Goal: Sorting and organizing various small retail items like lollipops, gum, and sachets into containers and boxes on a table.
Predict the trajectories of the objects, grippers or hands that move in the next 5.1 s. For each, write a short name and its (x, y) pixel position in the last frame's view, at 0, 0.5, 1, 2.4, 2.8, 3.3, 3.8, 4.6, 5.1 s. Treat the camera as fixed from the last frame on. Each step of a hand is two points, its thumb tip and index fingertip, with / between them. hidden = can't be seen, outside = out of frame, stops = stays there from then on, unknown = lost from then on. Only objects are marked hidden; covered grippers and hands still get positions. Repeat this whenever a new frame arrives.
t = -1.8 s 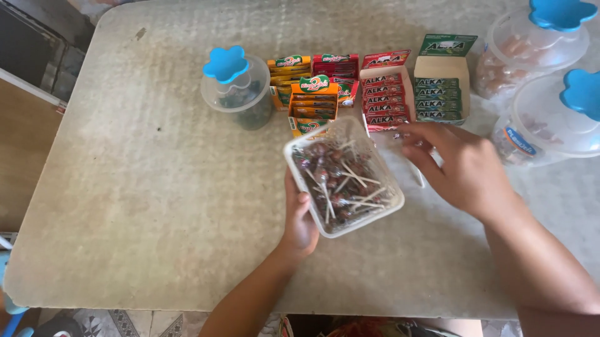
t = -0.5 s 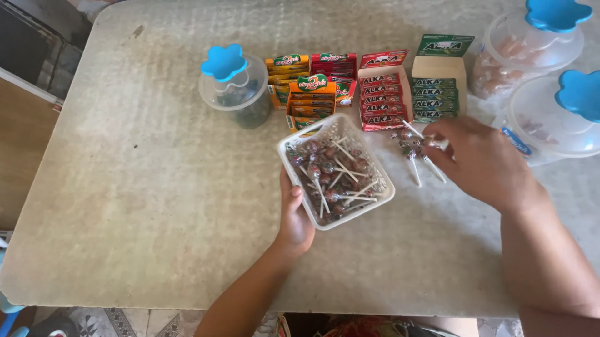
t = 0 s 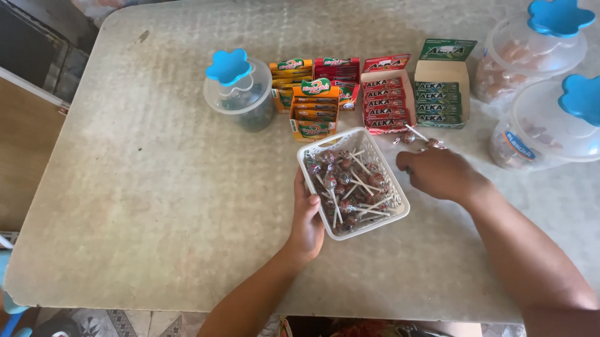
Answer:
white plastic basket of lollipops: (353, 183) (360, 187) (353, 183) (352, 181) (356, 182) (357, 183) (351, 181) (413, 252) (361, 192)
left hand: (317, 190)/(303, 160) (325, 199)/(315, 162) (318, 196)/(310, 159) (317, 186)/(301, 157) (321, 189)/(305, 158) (324, 194)/(313, 158) (317, 192)/(313, 158) (368, 250)/(369, 203) (333, 203)/(312, 164)
right hand: (409, 169)/(401, 167) (409, 176)/(396, 145) (431, 168)/(434, 160) (407, 158)/(404, 140) (419, 153)/(418, 150) (414, 186)/(398, 176) (437, 158)/(440, 136) (440, 215)/(431, 184) (440, 186)/(437, 158)

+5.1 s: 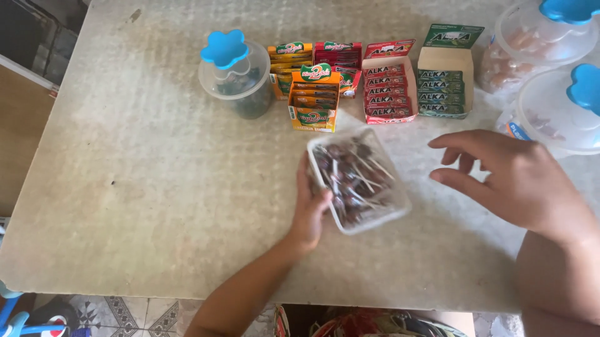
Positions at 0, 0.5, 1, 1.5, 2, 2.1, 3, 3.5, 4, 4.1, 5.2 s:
white plastic basket of lollipops: (358, 182) (280, 174) (245, 164) stops
orange sachet display box: (314, 101) (314, 101) (314, 101) (314, 101) (324, 103) (332, 110) (360, 201) (369, 226) (389, 276) (387, 271) (376, 235)
orange drink sachet: hidden hidden hidden hidden hidden hidden hidden (370, 207) (301, 175) stops
left hand: (330, 192)/(309, 153) (252, 173)/(255, 143) (195, 141)/(184, 119) (289, 103)/(278, 68) (303, 116)/(301, 105) (306, 120)/(306, 110) (362, 232)/(347, 184) (361, 256)/(357, 211) (359, 301)/(378, 252) (359, 294)/(377, 245) (364, 266)/(362, 215)
right hand: (438, 176)/(436, 148) (422, 186)/(416, 180) (404, 177)/(400, 171) (404, 176)/(402, 173) (407, 181)/(402, 174) (405, 182)/(402, 172) (367, 217)/(371, 170) (368, 190)/(370, 194) (305, 161)/(301, 156) (306, 158)/(302, 149) (348, 149)/(337, 133)

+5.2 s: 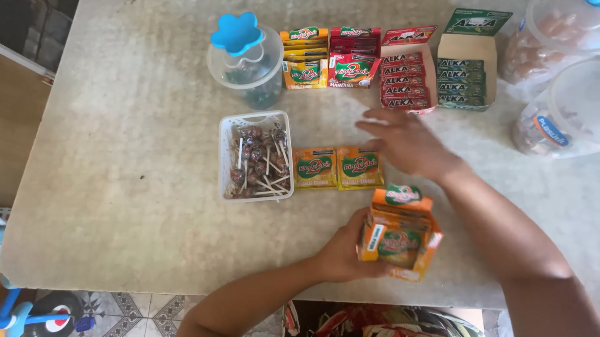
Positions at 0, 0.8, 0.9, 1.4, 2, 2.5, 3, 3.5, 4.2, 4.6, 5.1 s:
orange sachet display box: (400, 236) (407, 247) (406, 244) (395, 239) (399, 243) (388, 223) (389, 230) (409, 254) (382, 223) (395, 229) (401, 237)
orange drink sachet: hidden (422, 168) (408, 167) (405, 159) stops
orange drink sachet: hidden hidden hidden hidden (407, 207) (458, 165) (463, 160) stops
orange drink sachet: hidden hidden hidden hidden hidden hidden hidden (400, 161) (318, 168) stops
orange drink sachet: hidden hidden hidden hidden hidden hidden hidden hidden hidden (389, 190) (360, 167)
left hand: (389, 269)/(383, 213) (390, 278)/(388, 218) (389, 276)/(389, 217) (390, 267)/(378, 210) (392, 270)/(382, 213) (387, 258)/(375, 204) (390, 262)/(377, 205) (398, 291)/(399, 229) (384, 251)/(363, 199) (391, 261)/(374, 205) (392, 272)/(381, 212)
right hand: (368, 143)/(357, 126) (413, 146)/(406, 149) (401, 152)/(398, 154) (393, 216)/(399, 209) (412, 182)/(411, 185) (456, 140)/(446, 141) (390, 219)/(389, 204) (408, 138)/(401, 134) (378, 219)/(368, 182) (401, 173)/(390, 172) (369, 146)/(359, 133)

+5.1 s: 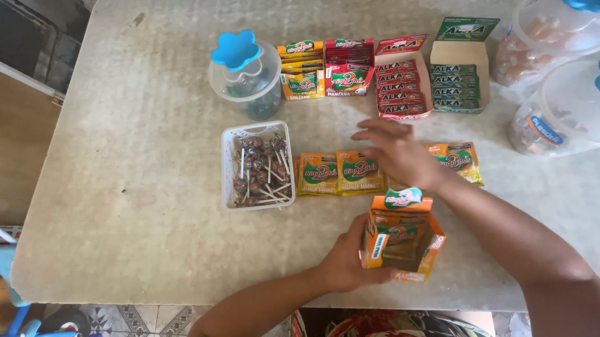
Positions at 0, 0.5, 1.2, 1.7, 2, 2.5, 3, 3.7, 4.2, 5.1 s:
orange sachet display box: (402, 239) (389, 231) (411, 257) (397, 248) (405, 248) (408, 245) (404, 237) (325, 113) stops
red sachet display box: (349, 68) (349, 68) (349, 68) (349, 68) (349, 68) (349, 68) (349, 68) (349, 68) (344, 68) (390, 234)
orange drink sachet: hidden (382, 218) (406, 169) stops
orange drink sachet: hidden hidden hidden hidden (431, 198) (455, 167) stops
left hand: (394, 273)/(380, 215) (391, 261)/(372, 208) (397, 292)/(392, 228) (397, 276)/(384, 218) (399, 282)/(386, 221) (399, 284)/(387, 222) (396, 275)/(380, 213) (388, 271)/(391, 262) (385, 264)/(387, 265) (389, 266)/(368, 205)
right hand: (366, 150)/(355, 138) (381, 203)/(385, 209) (408, 154)/(397, 149) (394, 245)/(391, 222) (450, 178)/(436, 176) (449, 154)/(440, 133) (442, 277)/(413, 192) (345, 136)/(340, 72) (351, 47)/(339, 47) (396, 203)/(377, 188)

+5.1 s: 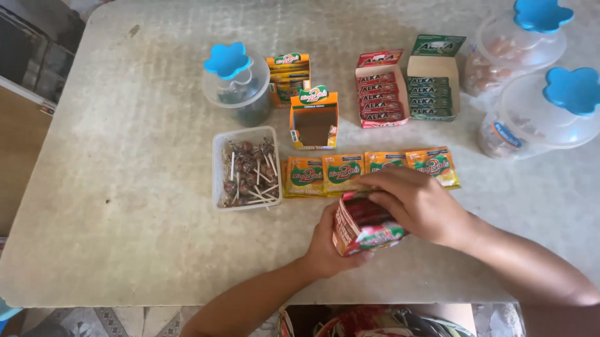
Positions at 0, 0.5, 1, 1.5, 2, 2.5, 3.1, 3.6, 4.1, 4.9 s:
red sachet display box: (367, 225) (372, 244) (313, 254) (284, 248) (337, 254) (308, 236) (341, 241) (349, 237) (389, 250) (380, 253)
red drink sachet: hidden hidden (356, 197) (313, 214) stops
red drink sachet: hidden hidden hidden hidden (342, 217) (365, 201) stops
red drink sachet: hidden hidden hidden hidden hidden hidden (388, 193) (419, 197) stops
red drink sachet: hidden hidden hidden hidden hidden hidden hidden hidden (410, 234) (460, 197)
left hand: (368, 254)/(349, 200) (377, 275)/(355, 228) (322, 283)/(301, 256) (296, 279)/(273, 250) (340, 279)/(320, 243) (318, 265)/(294, 239) (351, 270)/(323, 227) (357, 267)/(333, 225) (386, 279)/(365, 235) (392, 279)/(366, 233)
right hand: (371, 194)/(354, 181) (376, 252)/(378, 243) (361, 173)/(351, 168) (327, 186)/(317, 183) (355, 206)/(344, 200) (355, 182)/(351, 176) (406, 178)/(401, 178) (397, 212)/(393, 191) (424, 212)/(412, 213) (385, 230)/(381, 228)

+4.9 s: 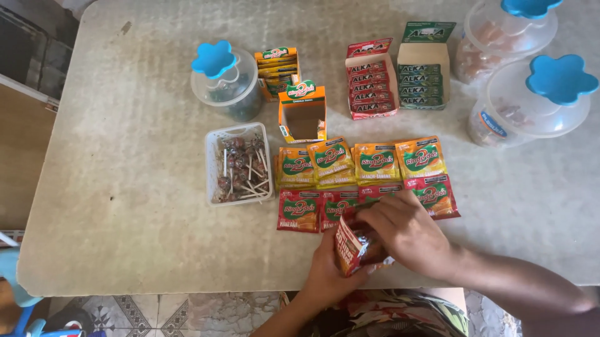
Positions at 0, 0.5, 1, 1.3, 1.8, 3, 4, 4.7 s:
red sachet display box: (360, 243) (257, 243) (299, 236) (343, 241) (313, 241) (317, 233) (359, 249) (331, 232)
red drink sachet: hidden hidden hidden (342, 233) (332, 205) (338, 198) stops
left hand: (373, 267)/(350, 224) (270, 269)/(249, 250) (309, 261)/(287, 246) (350, 266)/(331, 226) (320, 267)/(299, 237) (326, 262)/(302, 235) (369, 275)/(345, 231) (337, 260)/(311, 230)
right hand: (365, 222)/(361, 220) (315, 172)/(310, 176) (312, 241)/(309, 209) (344, 217)/(346, 212) (354, 186)/(349, 185) (404, 171)/(389, 174) (357, 231)/(366, 220) (449, 171)/(439, 169)

